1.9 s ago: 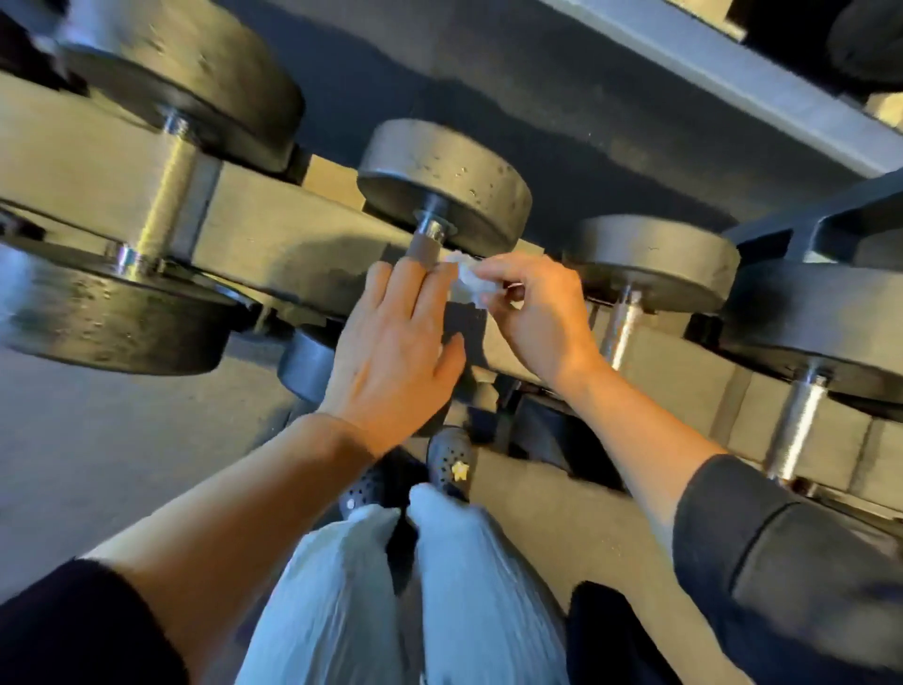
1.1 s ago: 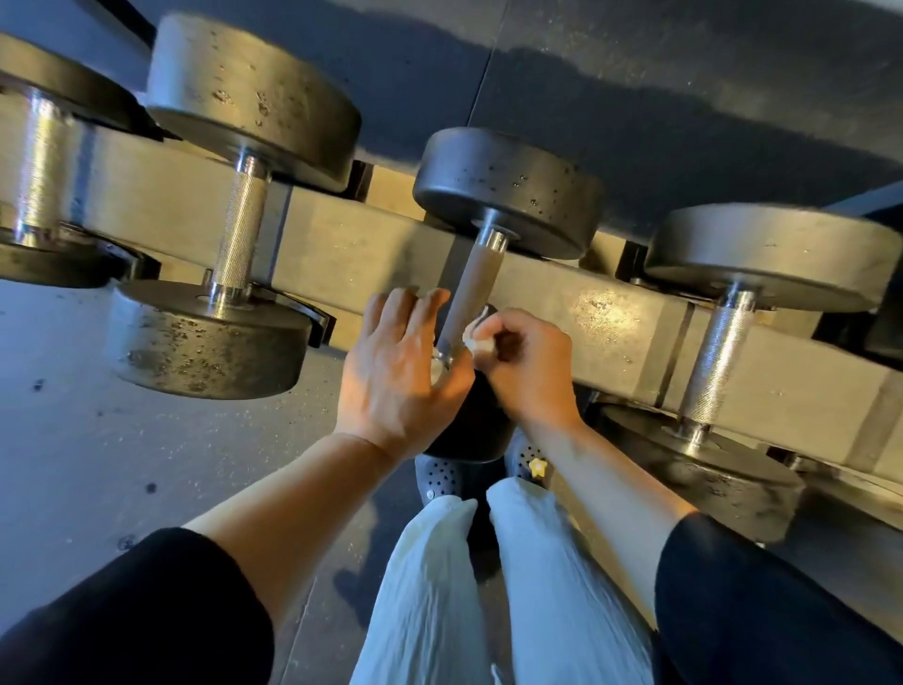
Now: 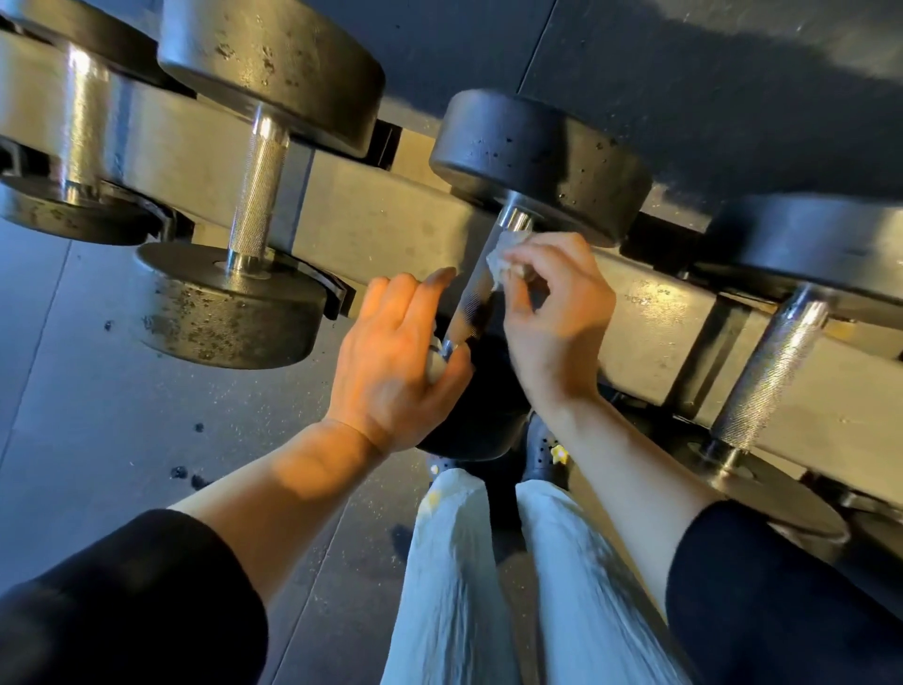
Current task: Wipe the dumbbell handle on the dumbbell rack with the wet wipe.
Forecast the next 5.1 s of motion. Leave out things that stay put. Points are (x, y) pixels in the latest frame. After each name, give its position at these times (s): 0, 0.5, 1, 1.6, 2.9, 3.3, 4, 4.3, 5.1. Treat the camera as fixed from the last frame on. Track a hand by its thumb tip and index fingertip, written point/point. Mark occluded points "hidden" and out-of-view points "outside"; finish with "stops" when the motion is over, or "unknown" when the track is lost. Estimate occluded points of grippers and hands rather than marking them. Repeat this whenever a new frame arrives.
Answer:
white wet wipe: (504, 260) (500, 254) (504, 282) (472, 354) (458, 271) (463, 245) (488, 284) (537, 314) (365, 231)
crumpled white tissue: (436, 364) (440, 360) (418, 318) hidden (403, 337) (403, 342) (398, 341) (430, 338) (313, 277)
left hand: (465, 337)/(442, 274) (467, 337)/(445, 274) (450, 327)/(447, 249) (419, 320)/(431, 267) (408, 322)/(405, 264) (404, 321)/(408, 267) (404, 321)/(408, 268) (449, 313)/(447, 260) (330, 256)/(322, 192)
right hand: (516, 265)/(507, 250) (512, 260)/(505, 237) (490, 274)/(500, 258) (473, 357)/(457, 337) (469, 347)/(442, 335) (462, 314)/(452, 287) (491, 311)/(480, 283) (541, 332)/(533, 300) (362, 234)/(378, 196)

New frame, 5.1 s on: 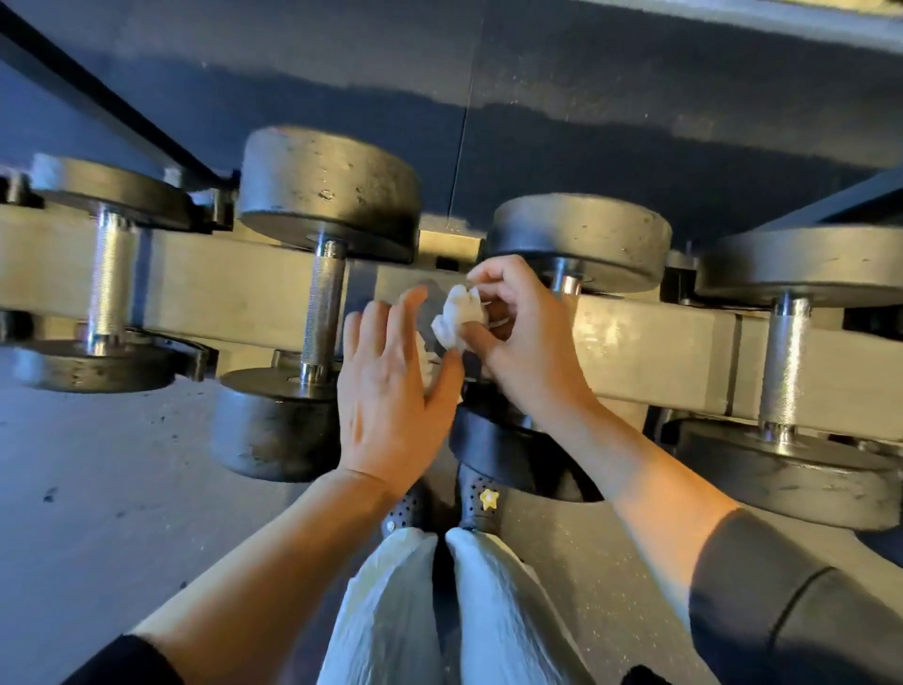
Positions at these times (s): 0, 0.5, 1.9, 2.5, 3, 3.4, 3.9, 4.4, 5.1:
white wet wipe: (459, 315) (344, 289) (309, 348) (286, 309) (262, 275) (302, 295) (303, 268) (296, 363) (354, 296)
crumpled white tissue: (427, 364) hidden (268, 381) (274, 379) (217, 349) (242, 365) (243, 368) (238, 369) (264, 367)
left hand: (450, 341)/(417, 291) (302, 341)/(259, 300) (294, 346)/(261, 319) (291, 349)/(268, 317) (224, 332)/(231, 299) (235, 343)/(255, 308) (233, 345)/(256, 313) (230, 344)/(247, 313) (277, 343)/(274, 307)
right hand: (456, 318)/(466, 285) (346, 289)/(346, 276) (313, 354)/(300, 349) (295, 323)/(284, 311) (281, 292)/(270, 278) (298, 334)/(294, 332) (306, 310)/(299, 292) (317, 356)/(288, 351) (356, 303)/(355, 286)

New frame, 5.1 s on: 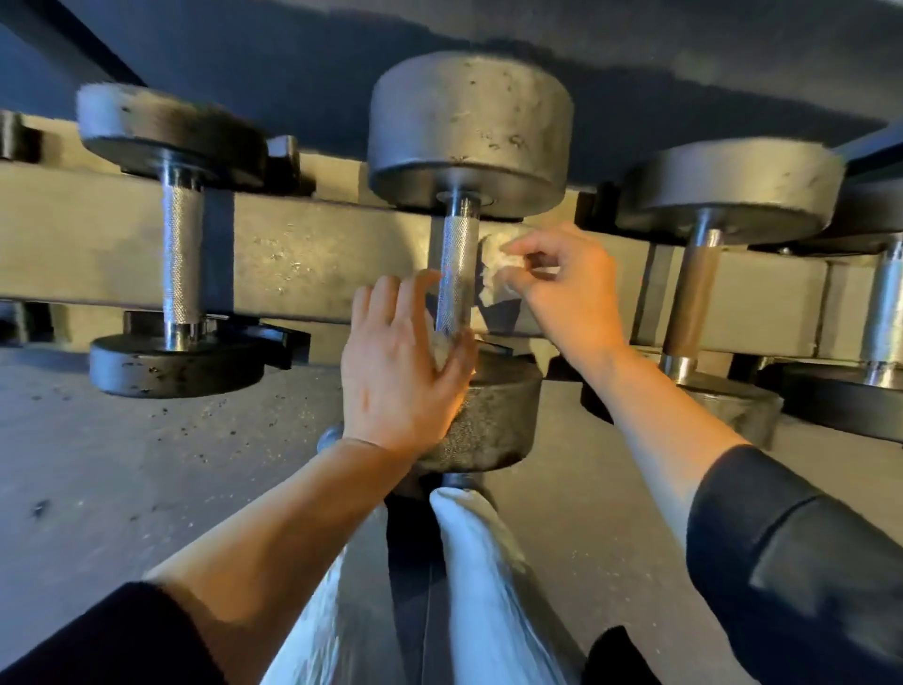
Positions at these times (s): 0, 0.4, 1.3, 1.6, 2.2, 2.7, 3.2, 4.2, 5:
white wet wipe: (499, 263) (483, 268) (220, 257) (216, 202) (217, 314) (184, 230) (172, 237) (131, 194) (119, 203)
crumpled white tissue: (440, 347) (434, 351) (135, 335) (144, 319) (148, 329) (152, 331) (140, 327) (111, 319) (96, 352)
left hand: (466, 319)/(434, 278) (456, 324)/(435, 286) (152, 295)/(116, 258) (158, 282)/(116, 251) (149, 286)/(124, 263) (155, 291)/(129, 265) (127, 279)/(128, 264) (115, 284)/(120, 258) (95, 340)/(111, 281)
right hand: (502, 271)/(501, 252) (480, 270)/(483, 238) (238, 248)/(218, 220) (217, 210)/(209, 182) (227, 329)/(188, 305) (194, 244)/(178, 224) (186, 243)/(170, 218) (160, 204)/(122, 167) (141, 221)/(127, 190)

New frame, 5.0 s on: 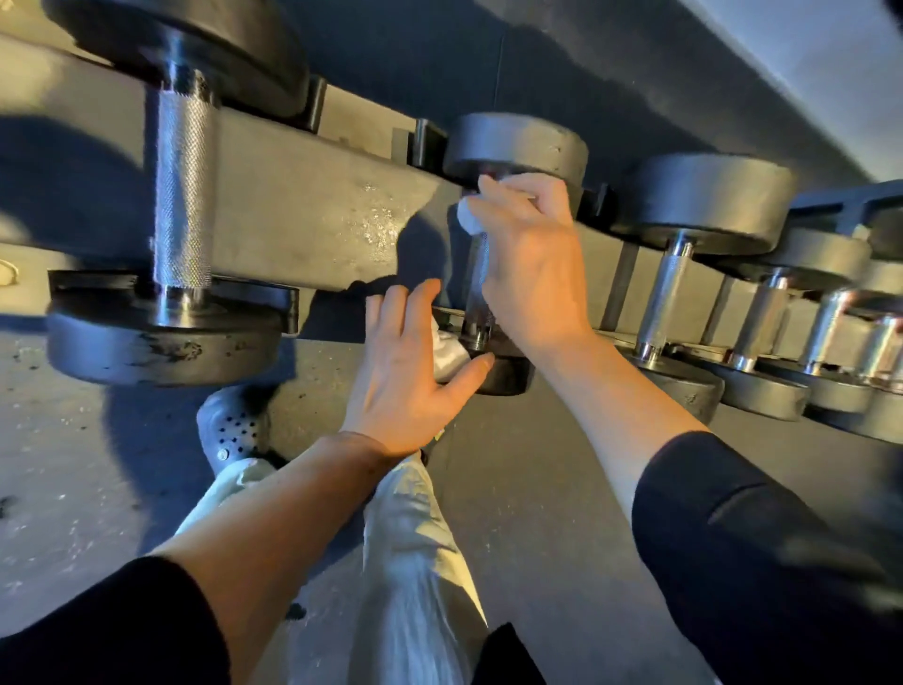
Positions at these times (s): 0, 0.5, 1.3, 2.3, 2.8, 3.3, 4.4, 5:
white wet wipe: (470, 215) (457, 281) (499, 281) (264, 158) (226, 191) (209, 107) (137, 170) (118, 199)
crumpled white tissue: (447, 353) (454, 358) (479, 309) (179, 254) (168, 268) (111, 276) (125, 325) (93, 311)
left hand: (484, 347)/(429, 282) (489, 363)/(437, 290) (515, 294)/(468, 249) (202, 212)/(120, 148) (190, 217)/(110, 162) (128, 225)/(49, 149) (131, 287)/(41, 177) (82, 288)/outside
right hand: (505, 239)/(476, 203) (507, 322)/(466, 274) (509, 302)/(500, 271) (289, 179)/(258, 135) (237, 213)/(213, 175) (229, 129)/(220, 74) (179, 183)/(142, 151) (178, 203)/(118, 178)

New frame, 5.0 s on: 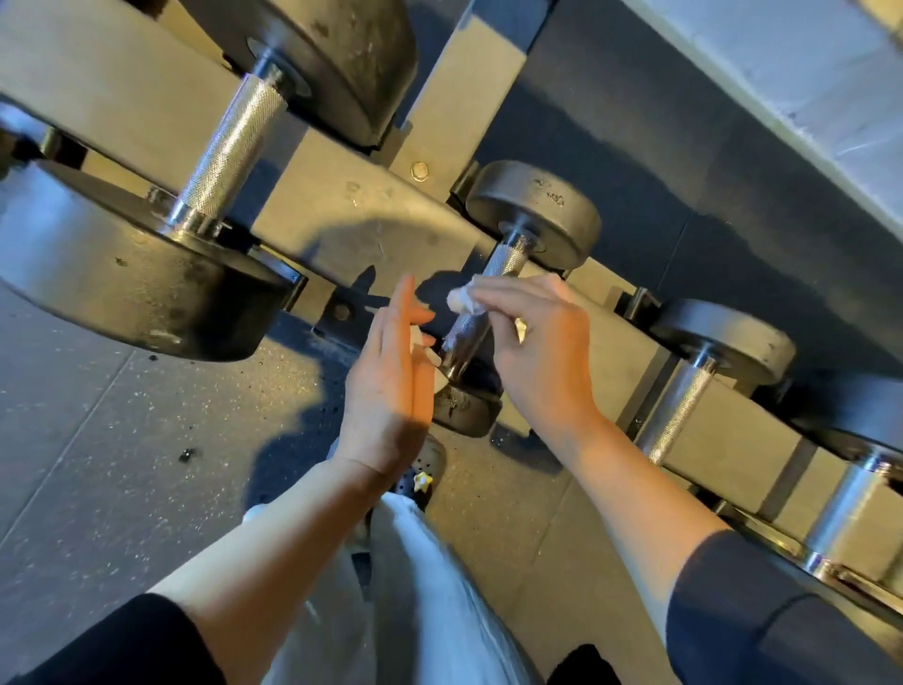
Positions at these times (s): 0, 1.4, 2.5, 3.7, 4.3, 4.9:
white wet wipe: (463, 299) (484, 286) (488, 339) (276, 141) (261, 70) (229, 151)
crumpled white tissue: (429, 360) (442, 321) (455, 334) (149, 202) (158, 215) (151, 188)
left hand: (431, 346)/(412, 265) (449, 309)/(449, 241) (454, 314)/(459, 270) (125, 143)/(148, 96) (131, 155)/(149, 105) (127, 151)/(143, 107)
right hand: (492, 310)/(471, 288) (501, 308)/(492, 276) (492, 354)/(495, 334) (280, 148)/(275, 123) (274, 101)/(280, 65) (244, 161)/(230, 131)

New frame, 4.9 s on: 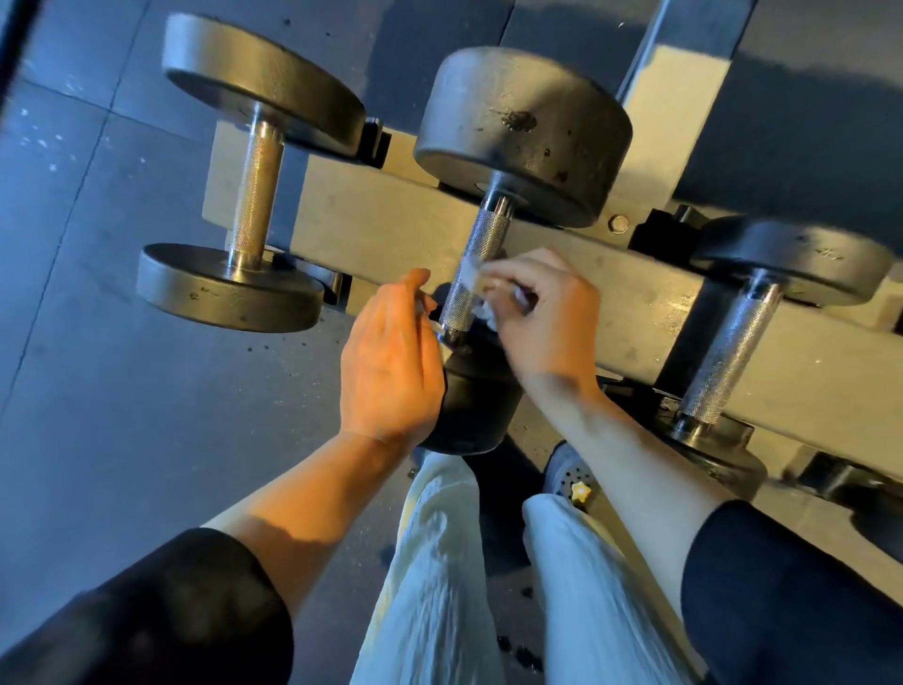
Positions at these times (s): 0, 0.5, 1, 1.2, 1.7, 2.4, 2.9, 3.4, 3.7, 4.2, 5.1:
white wet wipe: (480, 282) (458, 282) (459, 207) (455, 242) (431, 216) (440, 277) (505, 260) (458, 318) (355, 226) (286, 158) (252, 140)
crumpled white tissue: (436, 332) (447, 352) (375, 284) (382, 293) (391, 305) (389, 298) (387, 295) (417, 311) (291, 246) (187, 216) (175, 219)
left hand: (421, 312)/(421, 270) (422, 315)/(425, 277) (377, 282)/(381, 233) (382, 286)/(394, 246) (383, 300)/(393, 253) (377, 297)/(396, 257) (376, 273)/(393, 244) (404, 283)/(416, 247) (275, 228)/(288, 190) (167, 206)/(176, 167) (159, 201)/(174, 163)
right hand: (491, 287)/(479, 267) (472, 291)/(456, 287) (487, 239)/(460, 213) (488, 273)/(456, 262) (445, 242)/(433, 217) (458, 297)/(445, 284) (515, 279)/(508, 252) (460, 319)/(461, 294) (370, 251)/(353, 207) (293, 179)/(277, 146) (256, 159)/(248, 144)

